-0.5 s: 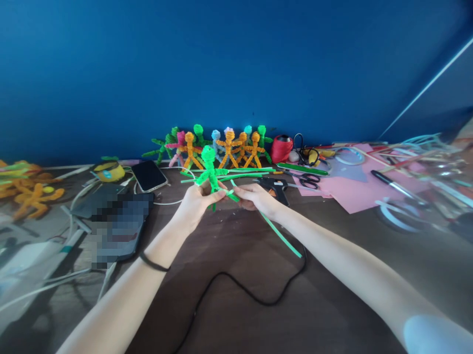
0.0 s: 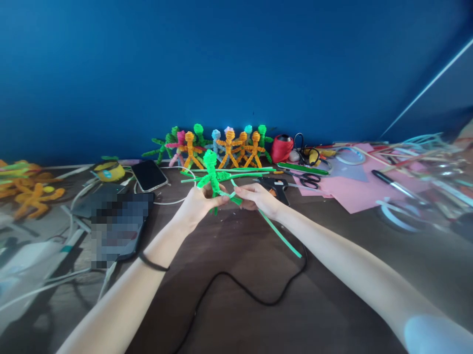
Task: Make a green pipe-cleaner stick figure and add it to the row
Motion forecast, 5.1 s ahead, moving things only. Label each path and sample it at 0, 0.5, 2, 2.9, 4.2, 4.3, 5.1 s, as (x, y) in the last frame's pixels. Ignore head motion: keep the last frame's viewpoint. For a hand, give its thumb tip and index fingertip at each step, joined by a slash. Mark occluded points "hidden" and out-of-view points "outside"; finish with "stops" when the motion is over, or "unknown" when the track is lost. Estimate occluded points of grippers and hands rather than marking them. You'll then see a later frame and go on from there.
long green pipe cleaner: (271, 224) (269, 232) (267, 223) (275, 238) (269, 235) (270, 237) (277, 234)
left hand: (231, 198)/(225, 193) (230, 192)/(223, 190) (229, 197)/(225, 194) (225, 193)/(224, 193) (229, 188)/(224, 189) (228, 188)/(224, 190) (222, 193)/(223, 194)
right hand: (234, 188)/(239, 203) (224, 196)/(233, 212) (234, 193)/(238, 206) (222, 209)/(232, 221) (227, 194)/(230, 209) (225, 198)/(228, 213) (228, 203)/(232, 214)

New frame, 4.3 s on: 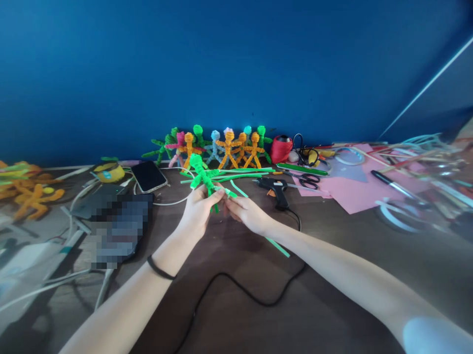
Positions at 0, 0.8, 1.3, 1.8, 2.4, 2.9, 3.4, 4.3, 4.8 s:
long green pipe cleaner: (269, 239) (276, 236) (268, 225) (260, 230) (259, 232) (265, 238) (274, 225) (260, 231) (265, 236)
right hand: (224, 200)/(227, 215) (227, 205)/(231, 216) (232, 196)/(239, 206) (230, 199)/(232, 209) (227, 193)/(234, 210) (222, 203)/(222, 219) (230, 198)/(235, 210) (225, 198)/(233, 213) (223, 203)/(225, 220)

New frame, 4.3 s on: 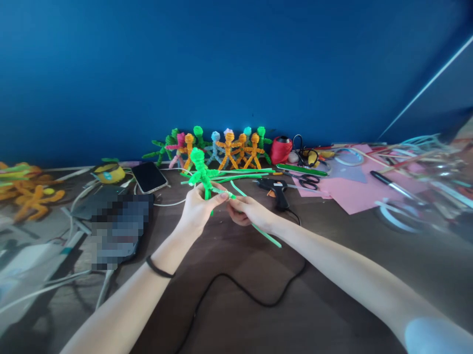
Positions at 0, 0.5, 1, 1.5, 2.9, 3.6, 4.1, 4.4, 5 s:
green pipe-cleaner stick figure: (203, 175) (205, 175) (214, 177) (213, 178) (208, 177) (222, 181) (214, 178) (212, 176) (208, 177)
long green pipe cleaner: (261, 231) (265, 236) (269, 227) (269, 222) (261, 226) (229, 205) (231, 204) (233, 202) (232, 198)
right hand: (226, 198)/(233, 213) (223, 203)/(226, 220) (227, 203)/(233, 215) (232, 196)/(240, 207) (231, 191)/(232, 212) (228, 210)/(231, 219) (232, 201)/(235, 210) (231, 199)/(229, 209) (225, 211)/(226, 215)

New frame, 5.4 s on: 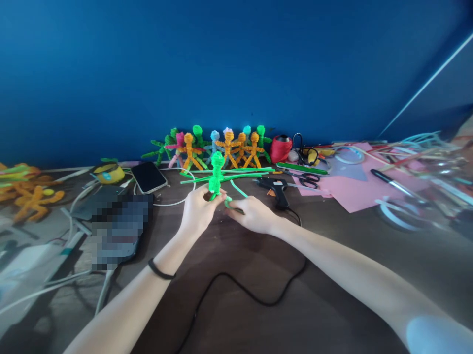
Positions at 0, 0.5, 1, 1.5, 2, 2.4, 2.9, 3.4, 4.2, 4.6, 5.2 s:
green pipe-cleaner stick figure: (217, 178) (220, 180) (214, 177) (214, 176) (217, 177) (211, 181) (200, 180) (202, 182) (218, 187) (215, 184) (209, 181)
long green pipe cleaner: (228, 201) (231, 207) (232, 202) (231, 199) (227, 202) (235, 198) (230, 186) (233, 187) (229, 202) (234, 204) (237, 200)
left hand: (225, 195)/(224, 194) (229, 202)/(226, 200) (229, 196)/(226, 194) (228, 191)/(221, 187) (223, 189)/(223, 188) (225, 194)/(222, 190) (221, 187)/(214, 185) (221, 188)/(215, 185) (224, 197)/(221, 196) (227, 199)/(225, 195) (227, 196)/(224, 192)
right hand: (225, 212)/(230, 217) (231, 198)/(235, 207) (230, 196)/(238, 211) (231, 193)/(236, 207) (231, 195)/(237, 205) (232, 192)/(238, 205) (234, 190)/(232, 202) (231, 195)/(230, 209) (232, 208)/(238, 215) (235, 196)/(238, 202) (233, 198)/(233, 208)

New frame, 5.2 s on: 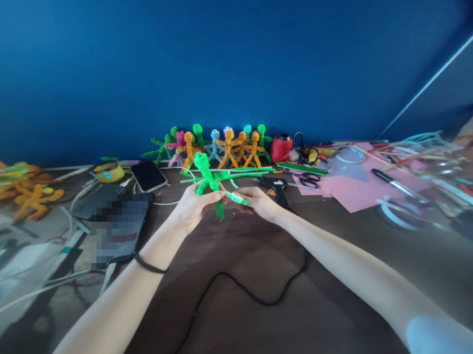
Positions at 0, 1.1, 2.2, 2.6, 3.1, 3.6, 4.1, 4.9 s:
green pipe-cleaner stick figure: (208, 179) (197, 178) (212, 181) (216, 184) (213, 183) (208, 180) (205, 178) (218, 183)
long green pipe cleaner: (236, 199) (229, 187) (230, 195) (231, 200) (235, 204) (239, 198) (235, 192) (234, 203)
left hand: (227, 194)/(224, 190) (218, 186)/(212, 183) (222, 190)/(220, 191) (225, 196)/(223, 193) (229, 199)/(225, 196) (229, 193)/(224, 189) (225, 188)/(219, 185) (228, 197)/(225, 195)
right hand: (233, 196)/(233, 206) (235, 191)/(236, 202) (225, 207)/(225, 217) (233, 194)/(238, 205) (235, 190)/(243, 201) (234, 188)/(239, 202) (227, 198)/(230, 215) (234, 192)/(239, 203)

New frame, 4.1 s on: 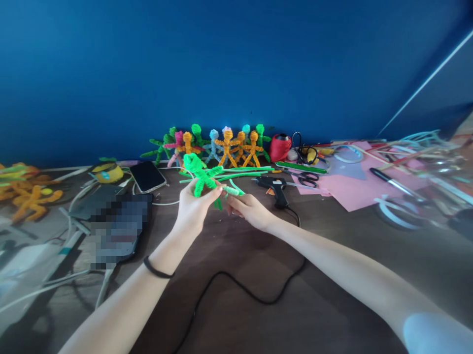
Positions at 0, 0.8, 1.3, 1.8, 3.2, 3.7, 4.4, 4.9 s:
green pipe-cleaner stick figure: (203, 178) (217, 183) (212, 180) (216, 180) (217, 184) (216, 183) (208, 179) (208, 178)
long green pipe cleaner: (234, 192) (232, 203) (232, 198) (237, 202) (229, 201) (237, 205) (234, 196) (231, 196)
left hand: (223, 188)/(218, 185) (227, 197)/(224, 195) (227, 195)/(224, 191) (231, 196)/(227, 186) (222, 197)/(222, 193) (231, 200)/(228, 193) (225, 192)/(223, 187) (222, 189)/(220, 186)
right hand: (226, 198)/(229, 215) (233, 192)/(237, 203) (234, 187)/(243, 200) (233, 190)/(239, 202) (229, 197)/(235, 206) (231, 190)/(231, 196) (227, 198)/(226, 209) (222, 205)/(227, 218)

